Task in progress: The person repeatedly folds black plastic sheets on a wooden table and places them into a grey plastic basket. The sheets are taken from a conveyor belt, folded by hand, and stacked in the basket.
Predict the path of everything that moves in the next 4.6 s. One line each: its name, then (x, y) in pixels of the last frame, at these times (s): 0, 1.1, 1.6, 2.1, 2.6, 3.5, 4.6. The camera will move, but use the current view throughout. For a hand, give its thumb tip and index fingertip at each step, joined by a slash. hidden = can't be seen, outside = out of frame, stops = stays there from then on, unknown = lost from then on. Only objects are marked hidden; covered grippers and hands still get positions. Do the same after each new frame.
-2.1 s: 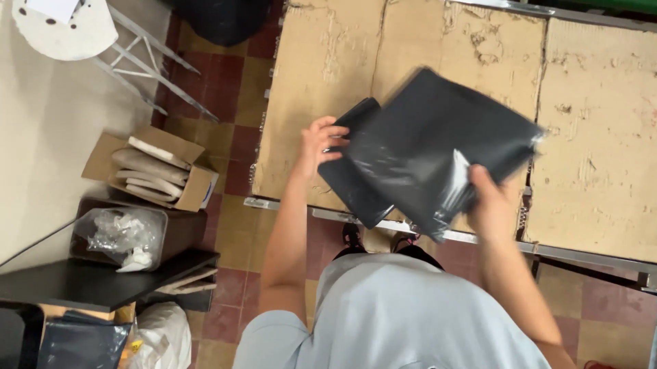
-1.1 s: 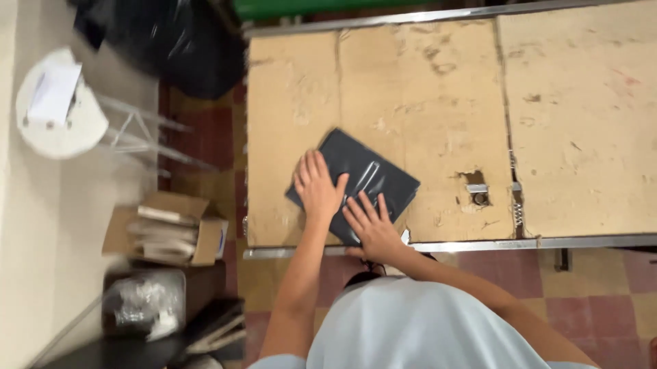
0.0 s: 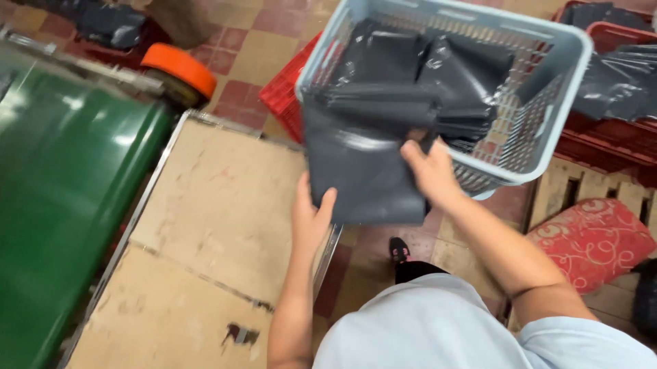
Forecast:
folded black plastic sheets: (368, 162) (458, 77) (457, 79) (452, 85) hidden hidden hidden
left hand: (328, 190)/(297, 173) (459, 121)/(441, 138) (464, 118)/(442, 128) (352, 231)/(352, 237) (201, 364)/(207, 365) outside/(52, 368) outside
right hand: (400, 151)/(401, 150) (436, 88)/(439, 53) (436, 87)/(439, 57) (397, 132)/(379, 124) (252, 261)/(235, 258) (122, 204)/(141, 206) outside

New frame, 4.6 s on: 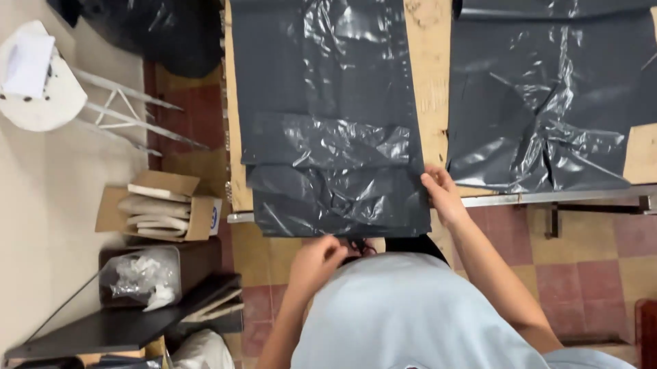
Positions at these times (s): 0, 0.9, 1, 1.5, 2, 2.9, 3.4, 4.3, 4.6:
bunch of black plastic sheets: (328, 111) (325, 104) (326, 99) (330, 79) (326, 71) (325, 106) (322, 128) (325, 145) (338, 206)
left hand: (348, 252)/(342, 257) (347, 149)/(351, 136) (345, 140)/(349, 119) (334, 202)/(337, 199) (333, 174)/(306, 154) (336, 198)/(319, 185) (335, 225)/(326, 220) (244, 247)/(236, 239) (168, 261)/(202, 228)
right hand: (428, 175)/(424, 174) (397, 193)/(411, 187) (397, 195)/(410, 189) (410, 172)/(415, 169) (375, 66)/(396, 60) (395, 131)/(418, 121) (388, 147)/(408, 139) (415, 207)/(426, 174) (490, 205)/(472, 189)

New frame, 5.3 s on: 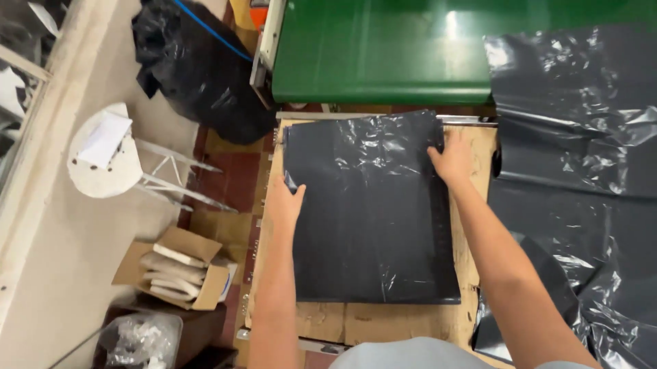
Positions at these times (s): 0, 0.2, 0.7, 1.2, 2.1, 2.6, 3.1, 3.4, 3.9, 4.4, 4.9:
bunch of black plastic sheets: (370, 210) (370, 211) (369, 232) (360, 251) (386, 271) (376, 284) stops
bunch of black plastic sheets: (577, 195) (577, 195) (577, 195) (577, 195) (577, 195) (548, 225) (504, 205) (485, 197) (492, 197) (523, 239) (525, 249)
left hand: (310, 188)/(288, 179) (342, 192)/(327, 177) (290, 177)/(330, 183) (290, 251)/(273, 235) (333, 268)/(327, 270) (383, 278)/(376, 270) (607, 316)/(603, 295) (565, 347)/(564, 310) outside outside outside
right hand: (426, 152)/(440, 140) (412, 146)/(426, 113) (417, 201)/(418, 199) (424, 291)/(418, 277) (410, 307)/(406, 303) (551, 328)/(548, 321) outside outside outside outside outside

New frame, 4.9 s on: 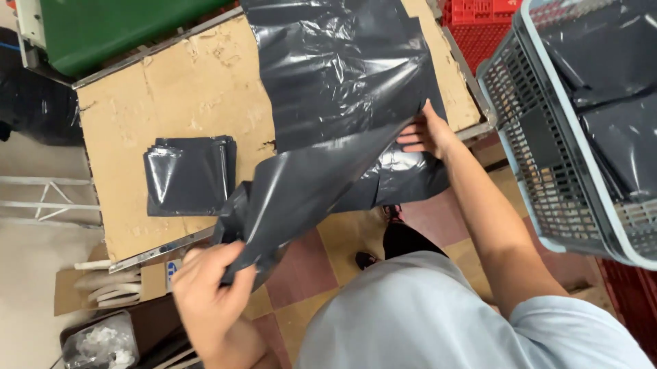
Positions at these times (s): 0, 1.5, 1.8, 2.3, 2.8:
bunch of black plastic sheets: (344, 108) (333, 18) (335, 25) (343, 25) (344, 14)
left hand: (246, 254)/(249, 253) (388, 22)/(363, 12) (368, 19)/(364, 18) (427, 104)/(430, 107) (423, 69)/(412, 66)
right hand: (423, 98)/(403, 120) outside/(390, 5) (384, 3)/(386, 24) (427, 6)/(408, 24) (382, 21)/(379, 11)

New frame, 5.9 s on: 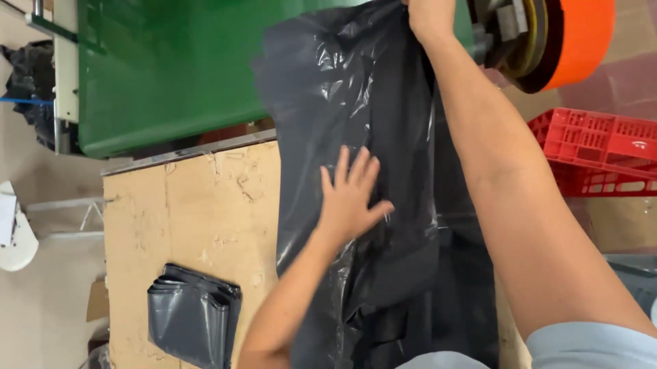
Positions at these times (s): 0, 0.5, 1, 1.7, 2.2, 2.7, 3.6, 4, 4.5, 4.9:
bunch of black plastic sheets: (370, 184) (372, 225) (377, 284) (378, 310) outside (380, 314) (380, 303) (373, 287) (366, 327) outside
left hand: (390, 204)/(373, 158) (367, 250)/(347, 217) (307, 338)/(287, 332) outside outside outside outside outside/(310, 368) outside outside

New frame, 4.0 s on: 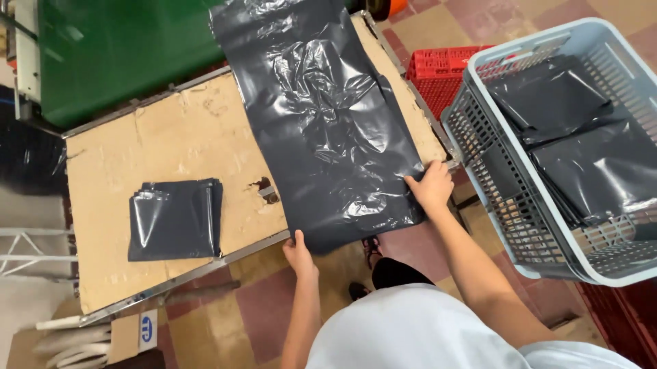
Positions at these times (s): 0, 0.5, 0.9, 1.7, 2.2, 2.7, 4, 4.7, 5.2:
bunch of black plastic sheets: (323, 121) (325, 139) (331, 172) (308, 120) (305, 130) (311, 140) (359, 137) (253, 154) (178, 208)
left hand: (300, 228)/(292, 237) (295, 233)/(292, 231) (236, 263)/(259, 237) (295, 110)/(284, 99) (221, 116)/(262, 116) (298, 211)/(286, 190) (322, 130)/(310, 135) (192, 187)/(176, 184) (137, 212)/(126, 218)
right hand: (406, 177)/(431, 167) (398, 179)/(404, 173) (481, 158)/(467, 151) (319, 66)/(318, 33) (356, 114)/(351, 112) (322, 198)/(298, 166) (384, 161)/(376, 172) (290, 180)/(298, 171) (204, 218)/(209, 214)

